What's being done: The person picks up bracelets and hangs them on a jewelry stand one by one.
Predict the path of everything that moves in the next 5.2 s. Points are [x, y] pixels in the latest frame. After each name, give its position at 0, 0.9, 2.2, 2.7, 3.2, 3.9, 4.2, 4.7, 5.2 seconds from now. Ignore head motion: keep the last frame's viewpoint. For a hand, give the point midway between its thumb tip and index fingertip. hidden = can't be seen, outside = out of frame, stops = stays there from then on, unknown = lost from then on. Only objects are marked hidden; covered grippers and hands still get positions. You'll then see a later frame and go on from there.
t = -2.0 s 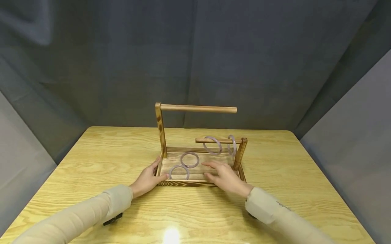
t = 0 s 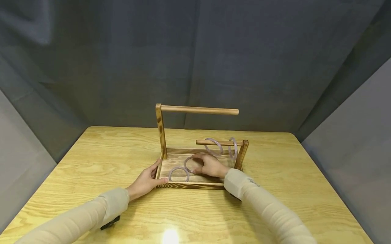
pale purple bangle: [194, 164] [193, 165] [189, 165] [183, 166] [176, 166] [174, 166] [180, 164] [188, 159] [210, 145]
right hand: [198, 162] [194, 163] [193, 162] [186, 164] [179, 163] [179, 163] [183, 163] [192, 157] [213, 144]

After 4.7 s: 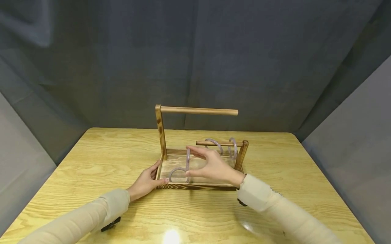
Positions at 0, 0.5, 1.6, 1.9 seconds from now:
pale purple bangle: [188, 160] [209, 146] [237, 128] [240, 119]
right hand: [192, 158] [213, 144] [240, 126] [244, 118]

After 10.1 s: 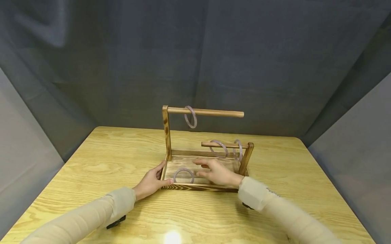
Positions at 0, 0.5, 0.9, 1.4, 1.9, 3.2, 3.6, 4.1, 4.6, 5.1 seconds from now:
pale purple bangle: [184, 177] [184, 177] [184, 176] [183, 173] [184, 171] [185, 170] [185, 170] [184, 171] [180, 167] [180, 167]
right hand: [200, 166] [193, 170] [191, 173] [192, 169] [193, 168] [189, 168] [188, 168] [188, 168] [185, 163] [184, 164]

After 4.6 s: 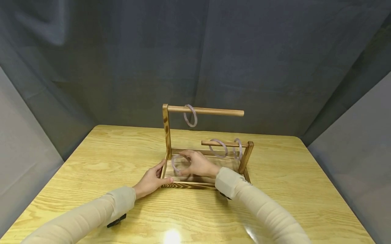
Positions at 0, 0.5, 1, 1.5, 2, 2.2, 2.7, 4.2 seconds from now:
pale purple bangle: [180, 166] [180, 165] [179, 165] [177, 161] [178, 159] [182, 157] [195, 151] [238, 134]
right hand: [185, 161] [184, 162] [181, 163] [180, 160] [181, 157] [184, 155] [198, 148] [241, 131]

